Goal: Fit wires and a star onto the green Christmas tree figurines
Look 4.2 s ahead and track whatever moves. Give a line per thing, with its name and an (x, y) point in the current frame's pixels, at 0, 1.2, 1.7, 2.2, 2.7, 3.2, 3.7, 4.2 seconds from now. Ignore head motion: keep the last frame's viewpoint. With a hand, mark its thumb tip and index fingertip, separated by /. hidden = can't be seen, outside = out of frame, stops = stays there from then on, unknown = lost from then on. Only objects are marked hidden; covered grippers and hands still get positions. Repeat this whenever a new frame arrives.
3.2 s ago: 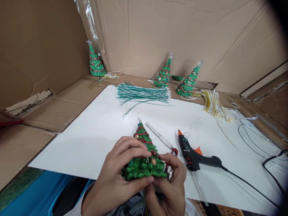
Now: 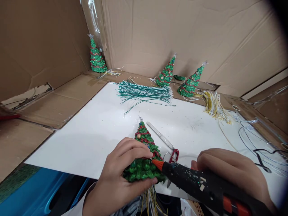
black hot glue gun with orange tip: (200, 185) (211, 168) (205, 140) (190, 140) stops
left hand: (155, 177)/(153, 157) (157, 177)/(153, 157) (155, 174)/(153, 158) (152, 172)/(154, 156) (152, 172)/(156, 157) (152, 172)/(155, 157) (154, 174)/(155, 158) (154, 175)/(154, 158)
right hand: (198, 164)/(205, 181) (200, 162)/(202, 168) (195, 143)/(198, 146) unknown

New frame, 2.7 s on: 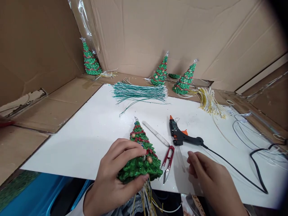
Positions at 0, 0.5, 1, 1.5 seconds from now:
right hand: (188, 154)/(191, 168) (148, 183)/(143, 176) (141, 177)/(135, 185) (147, 177)/(141, 196)

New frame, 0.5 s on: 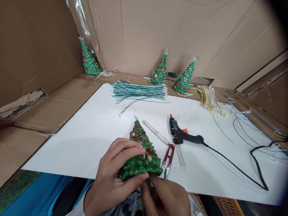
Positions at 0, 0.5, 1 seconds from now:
right hand: (148, 181)/(143, 175) (141, 176)/(135, 184) (147, 176)/(141, 195)

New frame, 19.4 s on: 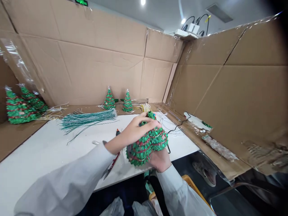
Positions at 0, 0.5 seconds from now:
green Christmas tree figurine: (139, 148) (145, 123)
green Christmas tree figurine: (157, 134) (158, 118)
left hand: (158, 121)/(161, 127) (154, 101)/(154, 100)
right hand: (152, 134)/(145, 134) (156, 117)/(149, 117)

